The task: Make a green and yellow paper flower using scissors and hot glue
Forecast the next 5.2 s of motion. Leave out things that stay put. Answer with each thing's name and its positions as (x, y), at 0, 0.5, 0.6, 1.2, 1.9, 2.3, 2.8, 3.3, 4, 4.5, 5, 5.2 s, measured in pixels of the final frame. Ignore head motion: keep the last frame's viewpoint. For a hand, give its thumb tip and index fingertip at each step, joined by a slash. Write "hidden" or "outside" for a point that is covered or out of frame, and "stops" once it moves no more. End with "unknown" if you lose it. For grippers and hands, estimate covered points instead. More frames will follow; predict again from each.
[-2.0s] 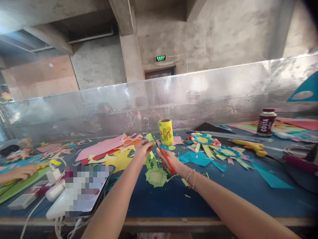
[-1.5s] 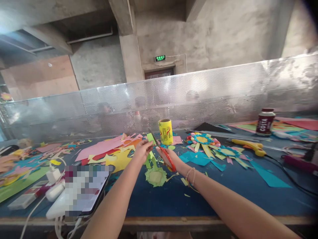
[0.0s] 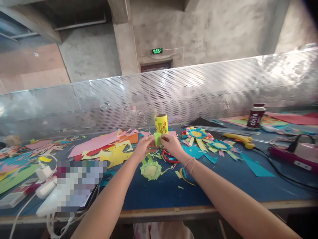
left hand: (155, 137)/(155, 141) (155, 140)/(155, 139) (154, 140)/(154, 140) (154, 142)/(155, 139) (153, 135)/(153, 138) (154, 135)/(155, 137) (151, 135)/(151, 136) stops
right hand: (161, 139)/(161, 143) (161, 139)/(156, 135) (160, 139)/(154, 136) (161, 142)/(151, 138) (159, 144)/(150, 139) (158, 137)/(155, 138) (157, 138)/(155, 140) (156, 139)/(155, 138) (157, 140)/(157, 138) stops

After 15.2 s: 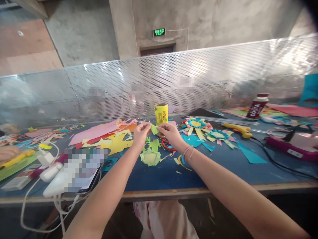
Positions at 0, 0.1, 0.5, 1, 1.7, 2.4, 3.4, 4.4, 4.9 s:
left hand: (152, 124)/(151, 125) (152, 124)/(151, 125) (152, 124)/(151, 123) (152, 124)/(150, 125) (152, 125)/(149, 126) (155, 127)/(151, 127) (157, 129)/(153, 129) (155, 126)/(155, 130) (159, 131)/(159, 131)

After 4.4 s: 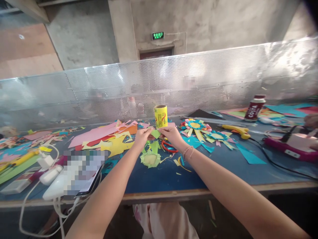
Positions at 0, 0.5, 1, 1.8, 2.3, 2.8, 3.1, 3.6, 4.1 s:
red-handled scissors: (166, 147) (166, 147) (166, 147) (166, 147) (166, 147) (166, 147) (168, 147) (165, 132) (160, 138)
small green paper square: (156, 133) (159, 134) (157, 130) (157, 128) (159, 125) (153, 127) (146, 126) (141, 124) (139, 123)
left hand: (155, 127)/(155, 132) (159, 132)/(158, 133) (158, 134)/(156, 130) (151, 133)/(153, 130) (158, 132)/(157, 129) (149, 128)/(148, 128) (145, 127)/(144, 123) (139, 122)/(138, 121) (138, 122)/(138, 121)
right hand: (158, 129)/(157, 132) (158, 129)/(159, 132) (158, 132)/(153, 129) (161, 128)/(159, 127) (160, 128)/(163, 127) (164, 140)/(164, 138) (169, 146)/(169, 145) (161, 131)/(167, 131) (154, 135)/(160, 138)

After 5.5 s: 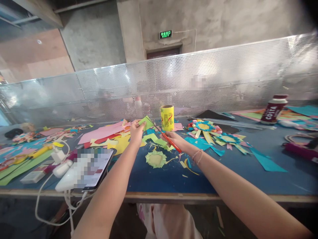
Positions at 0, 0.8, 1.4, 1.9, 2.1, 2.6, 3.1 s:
red-handled scissors: (168, 139) (171, 136) (173, 137) stops
left hand: (146, 121)/(143, 120) (149, 124)/(147, 129) (151, 127)/(149, 130) (151, 128)/(149, 131) (152, 128)/(148, 131) (151, 127)/(145, 131) (150, 126)/(149, 127)
right hand: (160, 136)/(164, 139) (163, 136)/(168, 139) (164, 136)/(167, 140) (166, 138)/(168, 140) (166, 138)/(169, 140) (167, 139)/(170, 140) (166, 136)/(172, 138)

